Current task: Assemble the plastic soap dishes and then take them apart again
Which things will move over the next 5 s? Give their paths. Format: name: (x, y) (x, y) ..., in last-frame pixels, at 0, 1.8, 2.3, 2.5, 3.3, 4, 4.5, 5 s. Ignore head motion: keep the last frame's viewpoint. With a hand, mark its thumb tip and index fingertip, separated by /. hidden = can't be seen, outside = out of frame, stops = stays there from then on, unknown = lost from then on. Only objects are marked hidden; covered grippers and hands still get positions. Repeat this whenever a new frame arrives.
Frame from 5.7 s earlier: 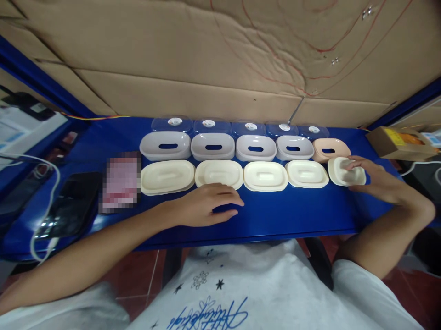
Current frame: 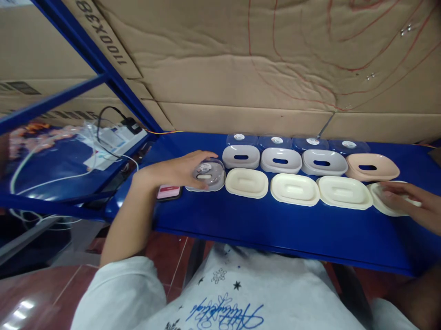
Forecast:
cream soap dish base: (206, 179) hidden (204, 139) stops
grey slotted soap tray: (207, 176) hidden (203, 137) stops
clear lid with sticker: (206, 171) hidden (203, 133) stops
cream soap dish base: (247, 182) (247, 182) (249, 189) (248, 192) (238, 191) (241, 199) (253, 203) (251, 200)
grey slotted soap tray: (241, 156) (241, 156) (241, 156) (241, 156) (234, 157) (251, 151) (247, 202) (249, 198)
right hand: (383, 194)/(380, 188) (382, 195)/(379, 189) (384, 194)/(381, 188) (404, 185)/(400, 175) (245, 170)/(239, 148) (257, 173)/(259, 144) (261, 219)/(249, 194) (258, 217)/(248, 190)

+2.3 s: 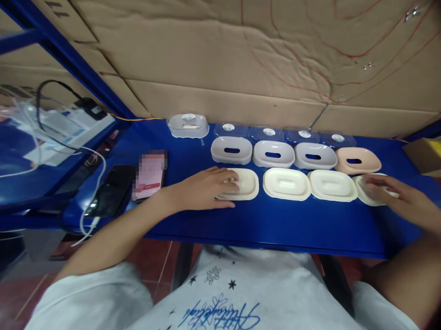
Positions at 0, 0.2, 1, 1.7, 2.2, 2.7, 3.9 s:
cream soap dish base: (240, 184) (239, 188) (228, 187) (232, 196) (245, 200) (242, 197) (229, 187)
grey slotted soap tray: (232, 149) (232, 149) (222, 151) (243, 146) (238, 201) (240, 196) (227, 186)
left hand: (235, 204)/(241, 193) (231, 208)/(243, 191) (211, 204)/(229, 173) (216, 212)/(231, 177) (220, 225)/(245, 175) (224, 218)/(241, 167) (212, 204)/(230, 171)
right hand: (367, 187)/(363, 181) (386, 178)/(382, 169) (235, 165)/(228, 141) (248, 169)/(252, 137) (253, 217)/(240, 193) (250, 215)/(239, 187) (239, 152)/(232, 134)

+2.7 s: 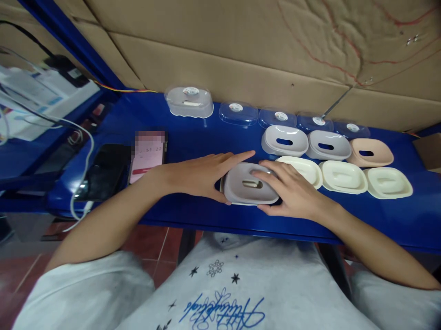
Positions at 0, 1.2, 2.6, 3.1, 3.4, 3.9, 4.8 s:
cream soap dish base: (249, 185) (236, 174) (227, 153) (233, 117) (233, 112) stops
grey slotted soap tray: (251, 184) (236, 173) (226, 151) (233, 114) (232, 110) stops
clear lid with sticker: (238, 113) (236, 113) (226, 147) (233, 110) (232, 105) stops
cream soap dish base: (304, 171) (304, 171) (304, 171) (304, 171) (304, 171) (298, 170) (259, 183)
left hand: (233, 207)/(253, 153) (218, 191)/(239, 157) (215, 170)/(221, 128) (219, 157)/(227, 129) (218, 158)/(227, 138) (240, 176)/(256, 160) (241, 197)/(257, 162)
right hand: (259, 204)/(249, 175) (247, 137)/(241, 115) (233, 168)/(222, 141) (238, 124)/(236, 104) (235, 118)/(234, 91) (265, 196)/(267, 194) (281, 169)/(283, 152)

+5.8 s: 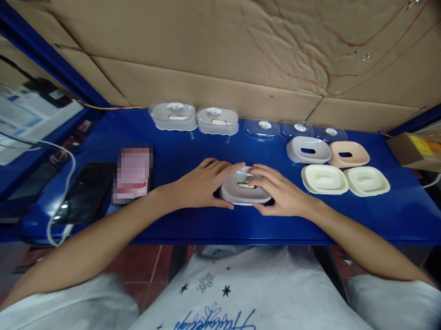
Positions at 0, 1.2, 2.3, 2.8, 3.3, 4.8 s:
cream soap dish base: (245, 187) (239, 182) (235, 179) (236, 183) (241, 194) (244, 190)
grey slotted soap tray: (246, 186) (243, 181) (237, 178) (238, 182) (241, 194) (244, 188)
clear lid with sticker: (262, 128) (262, 128) (264, 141) (266, 160) (244, 192) (245, 186)
left hand: (235, 208)/(245, 165) (229, 197)/(244, 172) (221, 193)/(236, 175) (227, 203)/(239, 162) (234, 215)/(248, 161) (233, 201)/(247, 165)
right hand: (255, 203)/(246, 188) (251, 199)/(242, 185) (262, 155)/(265, 140) (263, 179)/(263, 154) (250, 211)/(236, 187) (248, 203)/(239, 178)

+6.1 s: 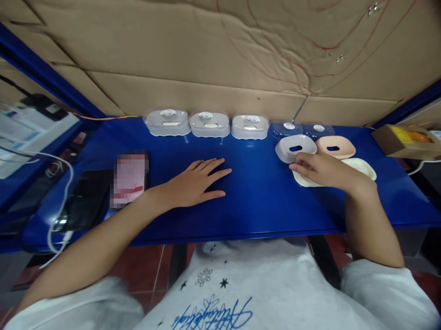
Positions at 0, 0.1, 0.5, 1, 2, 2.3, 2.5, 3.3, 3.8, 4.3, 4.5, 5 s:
cream soap dish base: (308, 177) (304, 180) (280, 187) (276, 186) (262, 184) (248, 188) (246, 190) (225, 189) (243, 187) stops
grey slotted soap tray: (296, 148) (296, 148) (296, 148) (296, 148) (279, 154) (281, 155) (279, 161) (248, 185) (242, 186) stops
clear lid with sticker: (286, 129) (286, 129) (286, 129) (286, 129) (286, 129) (286, 129) (286, 129) (286, 129) (286, 129) (286, 129) (286, 129) (281, 145)
left hand: (225, 193)/(231, 170) (225, 193)/(231, 171) (225, 194)/(231, 166) (224, 194)/(231, 170) (222, 189)/(241, 185) (224, 196)/(227, 189) (227, 204)/(230, 190) (229, 207)/(238, 168) (229, 209)/(239, 169) (229, 206)/(238, 170) (229, 206)/(238, 170) (228, 206)/(237, 164)
right hand: (291, 166)/(297, 170) (285, 171)/(290, 174) (290, 158)/(283, 156) (265, 194)/(258, 180) (288, 156)/(280, 144) (284, 175)/(282, 149) (282, 177)/(279, 153) (256, 204)/(248, 172) (248, 205)/(240, 174) (269, 161)/(267, 139) (280, 152)/(290, 130) (280, 160)/(282, 139)

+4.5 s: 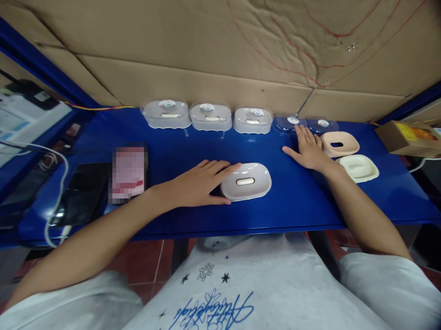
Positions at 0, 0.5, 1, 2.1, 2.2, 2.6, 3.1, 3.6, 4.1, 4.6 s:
cream soap dish base: (245, 182) (246, 183) (244, 184) (271, 164) (286, 152) (290, 130) (289, 125) stops
grey slotted soap tray: (246, 182) (246, 182) (245, 183) (271, 162) (285, 150) (289, 128) (289, 124) stops
clear lid with sticker: (290, 123) (284, 140) (249, 180) (272, 157) (287, 146) (291, 123) (290, 119) stops
cream soap dish base: (358, 168) (358, 168) (358, 168) (358, 168) (358, 168) (358, 168) (358, 168) (358, 170) (308, 180) (258, 183)
left hand: (231, 201)/(240, 165) (230, 202)/(239, 158) (230, 200)/(238, 154) (230, 196)/(240, 165) (230, 196)/(241, 166) (230, 195)/(241, 168) (230, 195)/(240, 168) (230, 195)/(238, 175) (231, 195)/(238, 174) (229, 194)/(241, 173)
right hand: (282, 148)/(293, 124) (283, 155)/(285, 133) (260, 201)/(246, 179) (280, 177)/(273, 156) (291, 164)/(286, 144) (297, 139)/(295, 119) (293, 136)/(309, 106) (336, 151)/(339, 159) (326, 148)/(317, 150) (283, 171)/(276, 173)

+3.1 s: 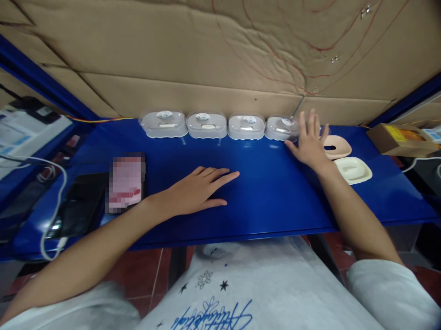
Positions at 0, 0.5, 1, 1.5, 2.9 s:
cream soap dish base: (353, 170) (351, 172) (302, 183) (254, 188) (242, 187)
peach slotted soap tray: (336, 147) (336, 147) (336, 147) (336, 147) (275, 161)
left hand: (227, 201)/(237, 174) (227, 201)/(235, 180) (228, 201)/(235, 180) (226, 200)/(238, 179) (225, 201)/(228, 178)
right hand: (287, 141)/(301, 112) (329, 154)/(333, 162) (317, 153)/(309, 154) (277, 176)/(271, 178) (282, 180)/(273, 157)

